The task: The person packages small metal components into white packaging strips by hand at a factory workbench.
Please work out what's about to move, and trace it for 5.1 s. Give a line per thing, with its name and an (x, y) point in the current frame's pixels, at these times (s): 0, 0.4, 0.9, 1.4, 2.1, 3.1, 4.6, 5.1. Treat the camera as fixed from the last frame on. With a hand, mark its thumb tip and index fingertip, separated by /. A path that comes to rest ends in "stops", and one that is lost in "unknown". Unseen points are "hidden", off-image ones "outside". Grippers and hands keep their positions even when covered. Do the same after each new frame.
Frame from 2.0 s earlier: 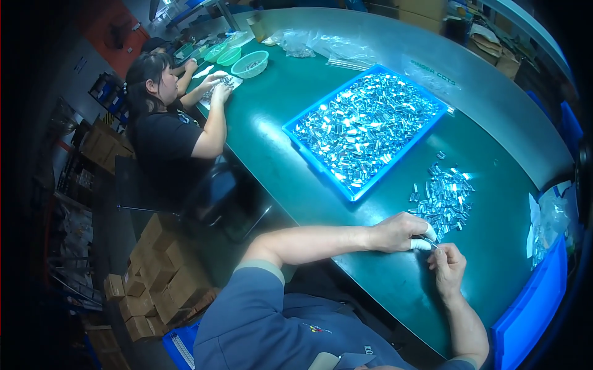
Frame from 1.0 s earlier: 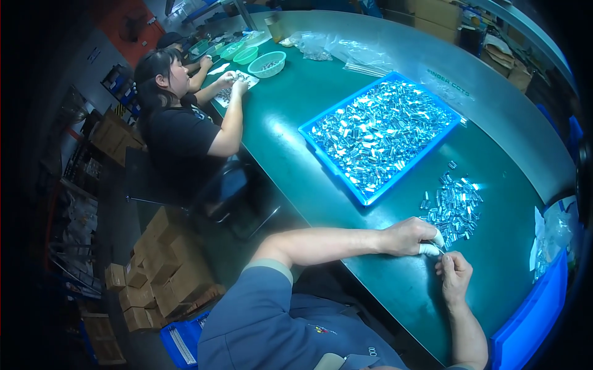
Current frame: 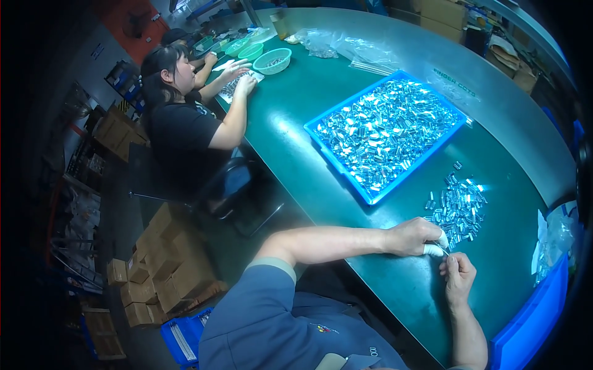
thin metal rod: (446, 252) (447, 249) (445, 248) (446, 240) (433, 254) (442, 246) (428, 256) (441, 246)
small shiny metal sleeve: hidden hidden hidden (428, 223) (427, 251) hidden hidden hidden
left hand: (439, 255)/(441, 246) (441, 255)/(441, 245) (423, 194)/(425, 185) (423, 224)/(428, 214) (427, 260)/(433, 249) (423, 207)/(432, 202) (419, 257)/(427, 252) (415, 195)/(423, 189)
right hand: (451, 256)/(445, 259) (453, 253)/(447, 256) (457, 250)/(448, 259) (458, 249)/(447, 255) (440, 259)/(434, 268) (449, 253)/(439, 261) (437, 259)/(431, 268) (452, 251)/(441, 261)

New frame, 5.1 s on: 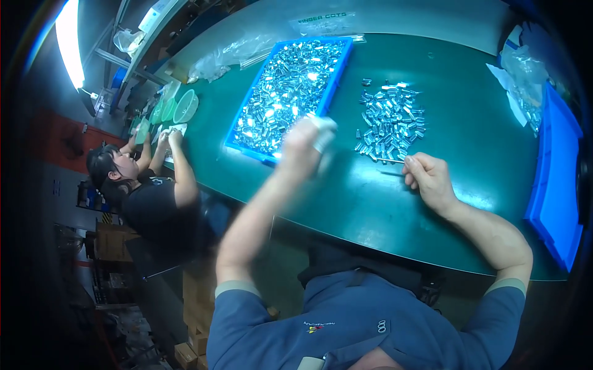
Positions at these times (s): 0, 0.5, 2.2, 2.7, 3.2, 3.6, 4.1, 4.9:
thin metal rod: (393, 161) (384, 162) (391, 174) (388, 163) (384, 165) (383, 166) (388, 154) (387, 156)
small shiny metal sleeve: hidden (357, 138) (385, 173) hidden hidden hidden hidden hidden
small shiny metal sleeve: hidden hidden hidden hidden hidden (355, 104) (376, 152) hidden
left hand: (332, 135)/(333, 125) (353, 146)/(356, 133) (389, 180)/(388, 170) (314, 107)/(312, 100) (355, 85)/(361, 75) (352, 109)/(352, 99) (372, 159)/(375, 149) (302, 77)/(301, 69)
right hand: (407, 159)/(405, 174) (400, 160)/(400, 176) (397, 167)/(403, 189) (405, 156)/(404, 177) (398, 160)/(398, 179) (397, 161)/(397, 179) (401, 155)/(401, 171) unknown

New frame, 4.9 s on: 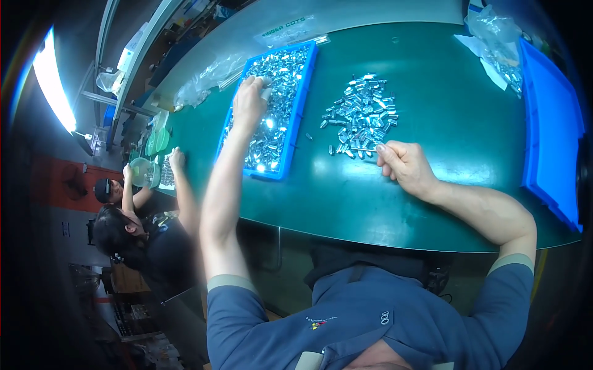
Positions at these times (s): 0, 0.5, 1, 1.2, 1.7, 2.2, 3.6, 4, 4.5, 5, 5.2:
thin metal rod: (364, 151) (363, 152) (363, 152) (372, 154) (381, 159) (394, 150) (399, 164) (391, 166) (386, 164) (379, 164) (375, 167)
small shiny metal sleeve: (309, 137) (314, 138) (346, 150) (358, 154) (371, 158) (379, 155) (386, 167) (382, 168) (378, 167) (373, 166) (369, 169)
left hand: (274, 91)/(271, 83) (305, 144)/(313, 138) (341, 151)/(339, 143) (350, 155)/(350, 147) (368, 163)/(367, 155) (376, 161)/(377, 154) (386, 175)/(385, 172) (382, 175)/(382, 170) (378, 174)/(380, 164) (375, 173)/(376, 163) (371, 175)/(372, 167)

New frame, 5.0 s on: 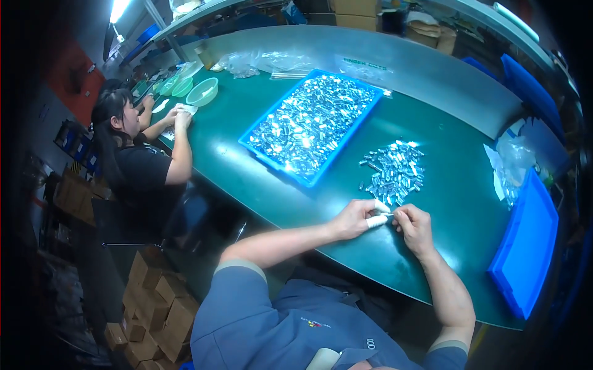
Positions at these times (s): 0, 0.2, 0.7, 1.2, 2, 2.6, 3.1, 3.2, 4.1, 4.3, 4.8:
small shiny metal sleeve: hidden hidden hidden hidden (400, 162) (385, 210) (385, 213) hidden hidden hidden hidden
left hand: (386, 220)/(388, 213) (382, 221)/(383, 215) (364, 204)/(365, 194) (333, 107)/(334, 98) (398, 168)/(397, 161) (381, 214)/(385, 207) (382, 216)/(385, 208) (372, 200)/(375, 192) (401, 147)/(406, 142) (401, 150)/(402, 147) (397, 155)/(399, 149)
right hand: (398, 211)/(394, 215) (393, 213)/(390, 218) (410, 206)/(403, 222) (401, 207)/(397, 222) (403, 206)/(397, 217) (400, 211)/(398, 216) (402, 212)/(397, 223) (409, 209)/(402, 220) stops

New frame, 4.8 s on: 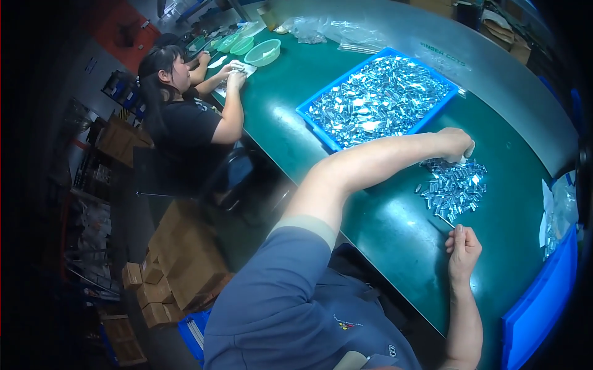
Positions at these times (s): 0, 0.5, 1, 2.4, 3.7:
thin metal rod: (447, 222) (446, 226) (444, 224) (443, 238) (444, 219)
small shiny metal sleeve: hidden hidden (439, 208) (439, 229) hidden
left hand: (460, 163)/(464, 158) (468, 173)/(473, 166) (435, 211)/(440, 200) (438, 234)/(442, 227) (392, 71)/(386, 66)
right hand: (460, 226)/(450, 236) (459, 229)/(450, 238) (456, 231)/(447, 236) (448, 238)/(441, 248) (455, 228)/(450, 229)

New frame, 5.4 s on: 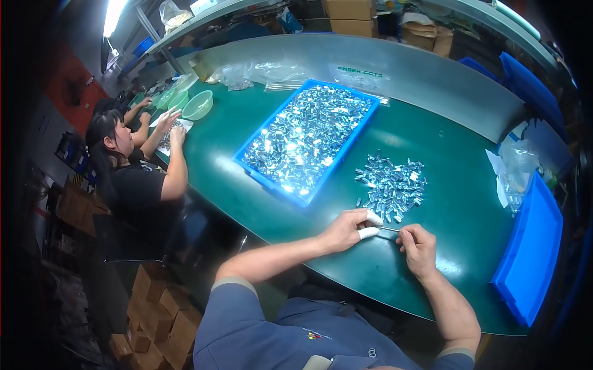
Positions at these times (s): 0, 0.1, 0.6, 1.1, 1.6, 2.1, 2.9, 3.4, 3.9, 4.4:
thin metal rod: (390, 229) (390, 231) (391, 236) (386, 242) (382, 239) (378, 231) (372, 232) (386, 213) (390, 220) (389, 228)
small shiny metal sleeve: (379, 227) (380, 229) (380, 234) (378, 239) (376, 238) hidden hidden hidden hidden hidden
small shiny metal sleeve: hidden hidden hidden hidden hidden hidden hidden (373, 204) (377, 215) (377, 224)
left hand: (378, 231)/(379, 224) (378, 232)/(380, 224) (379, 238)/(380, 230) (378, 244)/(380, 236) (375, 243)/(379, 235) (324, 165)/(324, 156) (366, 157)/(369, 153) (369, 207)/(370, 199) (375, 220)/(376, 212) (377, 230)/(377, 221)
right hand: (402, 231)/(399, 235) (402, 232)/(399, 237) (399, 232)/(398, 247) (390, 241)/(391, 254) (390, 239)/(390, 241) (394, 227)/(391, 244) (383, 230)/(383, 244) (400, 218)/(395, 223) (404, 220)/(400, 225) (399, 228)/(398, 234)

